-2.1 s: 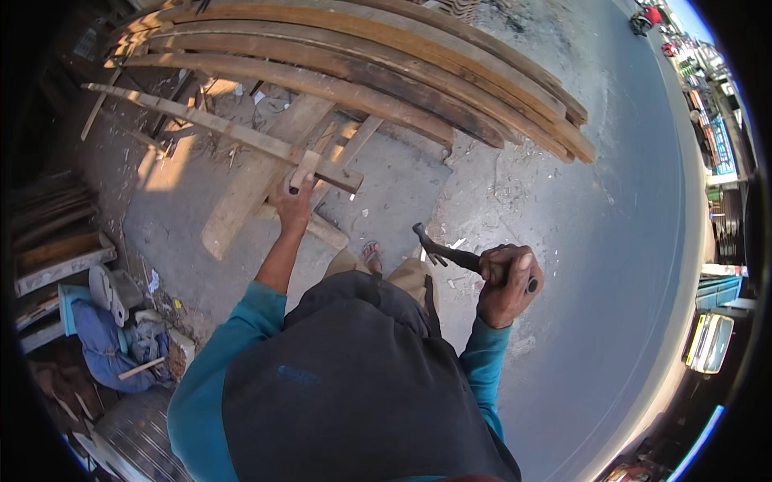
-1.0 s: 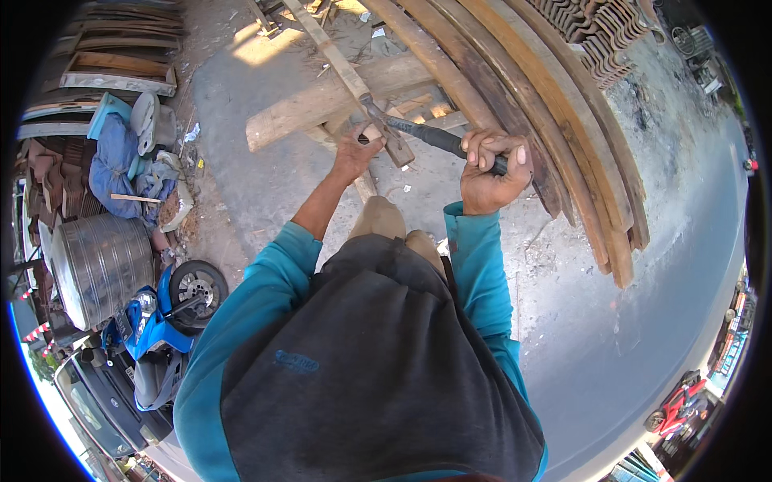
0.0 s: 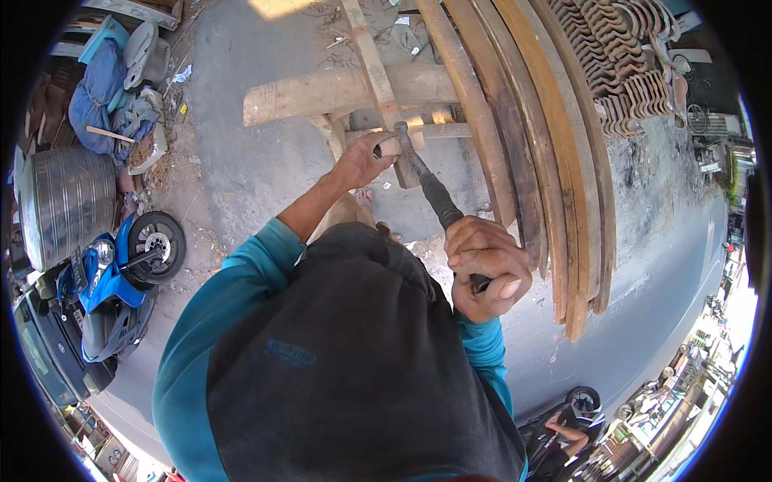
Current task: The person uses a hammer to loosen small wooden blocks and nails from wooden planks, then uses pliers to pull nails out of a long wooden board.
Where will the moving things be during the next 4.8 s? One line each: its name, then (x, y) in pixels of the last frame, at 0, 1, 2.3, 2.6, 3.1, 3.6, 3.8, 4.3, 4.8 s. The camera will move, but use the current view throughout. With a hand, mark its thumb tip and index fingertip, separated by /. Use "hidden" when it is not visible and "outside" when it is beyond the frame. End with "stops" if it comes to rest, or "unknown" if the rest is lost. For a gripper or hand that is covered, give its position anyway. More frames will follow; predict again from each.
claw hammer with black handle: (437, 196) (437, 150) (415, 146) (424, 142) (386, 130) (418, 146) (400, 136) (390, 151) (393, 167)
small wooden block: (396, 145) (397, 138) (398, 129) stops
long narrow wooden board: (355, 14) (355, 14) (354, 62) (361, 64) (358, 66) (339, 57) (337, 61) (353, 63) (333, 61)
left hand: (393, 163)/(394, 137) (388, 152)/(377, 123) (377, 87)/(405, 96) (371, 92)/(400, 99) (367, 92)/(398, 97) (366, 100)/(395, 106) (364, 102)/(395, 108) (362, 98)/(388, 102) (367, 104)/(394, 105)
right hand: (505, 287)/(456, 251) (530, 196)/(491, 197) (519, 155)/(485, 173) (528, 154)/(493, 169) (481, 118)/(456, 148) (530, 154)/(497, 172) (516, 136)/(478, 151) (473, 175)/(452, 182) (491, 142)/(468, 165)

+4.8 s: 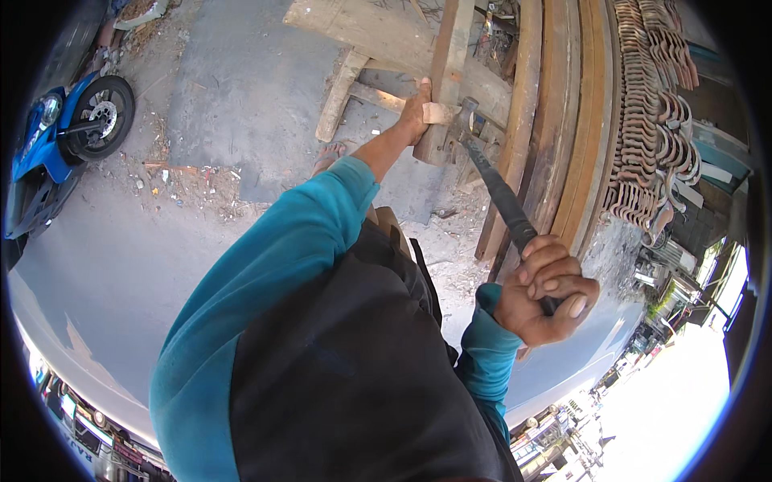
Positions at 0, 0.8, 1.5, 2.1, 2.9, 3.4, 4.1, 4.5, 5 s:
claw hammer with black handle: (503, 198) (535, 133) (532, 88) (534, 61) (542, 55) (534, 52) (517, 41) (558, 57) (641, 159)
small wooden block: (443, 114) (443, 114) (443, 114) (443, 114) (435, 102) (440, 96) (441, 94) (428, 94) (466, 132)
long narrow wooden board: (456, 24) (448, 35) (452, 34) (455, 29) outside stops
left hand: (422, 75)/(441, 89) (425, 73)/(451, 90) (425, 65)/(449, 85) (426, 72)/(447, 91) (438, 111)/(432, 85) (440, 111)/(442, 83) (437, 109)/(437, 82) (428, 106)/(418, 85) (455, 143)/(461, 138)
right hand: (618, 253)/(582, 251) (656, 167)/(623, 174) (650, 127)/(629, 133) (642, 36)/(623, 48) (623, 6)/(606, 31) outside outside outside/(618, 11) (711, 175)/(684, 179)

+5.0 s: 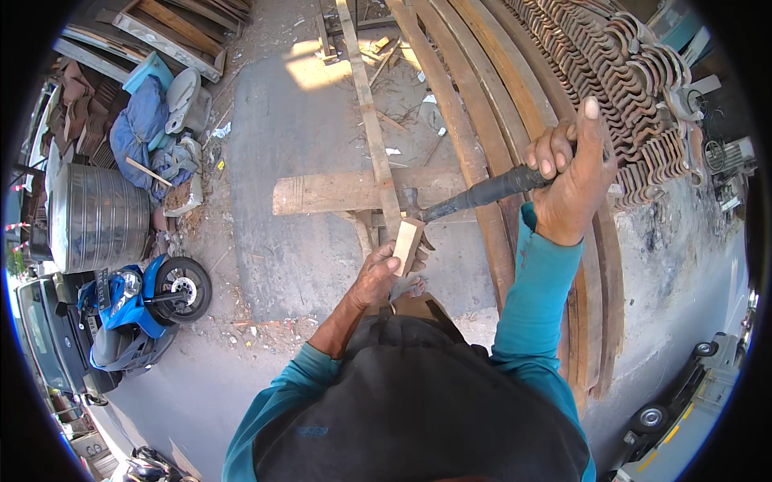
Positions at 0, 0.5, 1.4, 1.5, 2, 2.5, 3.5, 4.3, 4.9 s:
claw hammer with black handle: (489, 192) (481, 192) (444, 190) (449, 191) hidden hidden (280, 90) outside (434, 22)
small wooden block: (408, 246) (429, 242) (273, 271) (269, 290) (238, 310) (222, 257) (210, 144) (287, 15) outside
left hand: (395, 263)/(412, 250) (420, 251)/(434, 248) (283, 280)/(281, 280) (284, 296)/(280, 296) (251, 312)/(253, 318) (235, 261)/(237, 269) (216, 156)/(215, 162) (285, 31)/(285, 36) outside
right hand: (596, 102)/(576, 145) (545, 175)/(530, 194) (461, 165)/(454, 180) (479, 166)/(468, 182) (382, 150)/(404, 148) (367, 147)/(384, 144) (268, 86)/(277, 94) outside (449, 24)/(453, 36)

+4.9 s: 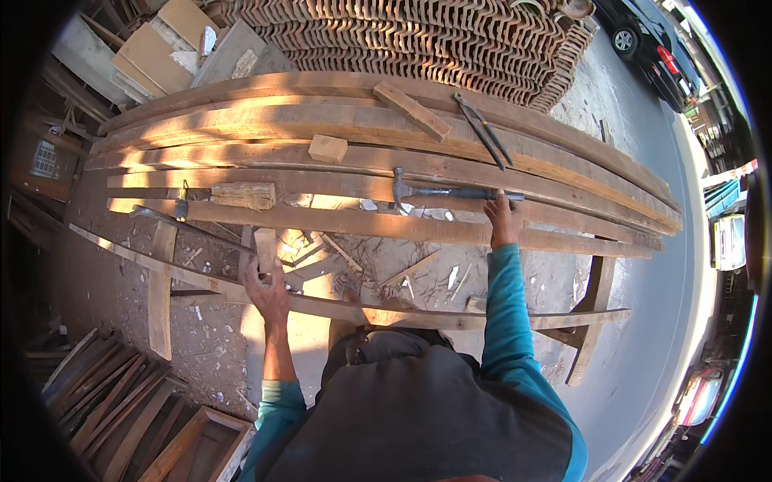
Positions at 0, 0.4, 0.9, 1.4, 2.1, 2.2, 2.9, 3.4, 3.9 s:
small wooden block: (265, 249) (325, 175) (315, 178) (317, 178) (302, 189) stops
metal pincer pliers: (482, 129) (481, 120) (471, 125) (654, 326) hidden hidden (389, 382) (363, 387) (357, 380)
long narrow wooden board: (320, 307) (320, 307) (320, 307) (320, 307) (320, 307) (320, 307) (284, 296) (293, 291) (301, 306)
left hand: (275, 266)/(258, 260) (321, 191)/(313, 169) (320, 192)/(309, 171) (316, 188)/(305, 160) (288, 261)/(279, 239) (273, 271)/(263, 252) (222, 294)/(214, 256) (223, 288)/(228, 266) (269, 305)/(279, 285)
right hand: (500, 190)/(499, 190) (473, 152)/(491, 133) (467, 154)/(485, 144) (488, 339)/(511, 283) unknown

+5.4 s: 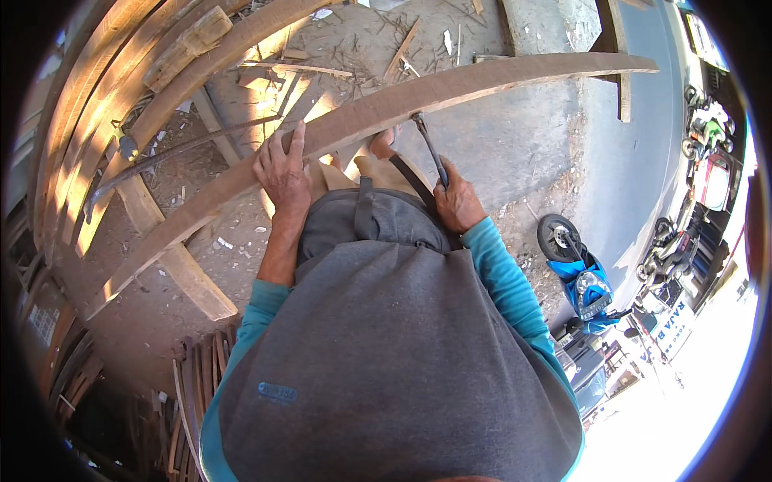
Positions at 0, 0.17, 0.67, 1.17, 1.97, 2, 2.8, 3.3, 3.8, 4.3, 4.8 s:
metal pincer pliers: (434, 155) (436, 151) (433, 151) (448, 146) (435, 161) (434, 161) (449, 140) (436, 171) (421, 165) (414, 163) (412, 159)
long narrow wooden board: (332, 129) (332, 127) (333, 128) (329, 130) (332, 126) (332, 125) (333, 128) (334, 129) (331, 131) (380, 114) (366, 113)
left hand: (302, 162)/(301, 124) (302, 164)/(301, 125) (298, 160)/(299, 118) (300, 159)/(305, 119) (303, 157)/(304, 116) (304, 157)/(303, 117) (305, 154)/(305, 118) (305, 160)/(304, 118) (305, 161)/(302, 118) (293, 158)/(296, 111) (295, 158)/(291, 111)
right hand: (439, 184)/(441, 157) (447, 183)/(448, 155) (440, 184)/(442, 163) (458, 178)/(454, 151) (437, 181)/(431, 171) (435, 181)/(430, 171) (468, 165)/(456, 138) (446, 191)/(432, 174) (431, 182)/(408, 168) (410, 165)/(395, 171) (402, 164)/(393, 180)

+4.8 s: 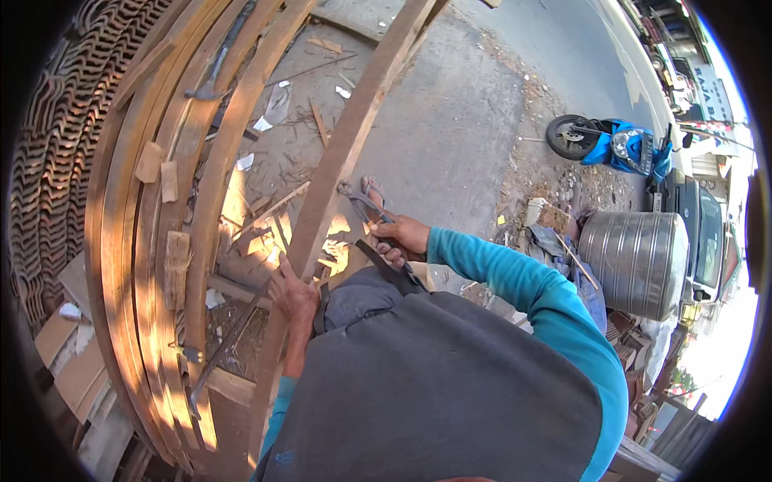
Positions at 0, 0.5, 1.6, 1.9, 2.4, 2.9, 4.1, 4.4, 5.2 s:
metal pincer pliers: (373, 216) (365, 223) (385, 227) (379, 220) (365, 219) (364, 222) (369, 223) (378, 217) (357, 223)
long narrow wooden board: (316, 217) (314, 231) (314, 225) (314, 218) (315, 220) (313, 231) (308, 236) (308, 231) (311, 245)
left hand: (310, 282)/(277, 256) (312, 284)/(281, 255) (310, 288)/(278, 257) (309, 290)/(277, 258) (309, 292)/(276, 260) (310, 294)/(279, 265) (306, 293)/(278, 263) (308, 292)/(278, 261) (312, 298)/(280, 263)
right hand: (369, 226)/(375, 242) (361, 238)/(366, 254) (384, 219)/(375, 229) (383, 224)/(374, 234) (359, 236)/(367, 252) (363, 233)/(368, 253) (367, 228)/(364, 238) (381, 224)/(370, 231) (353, 236)/(359, 256)

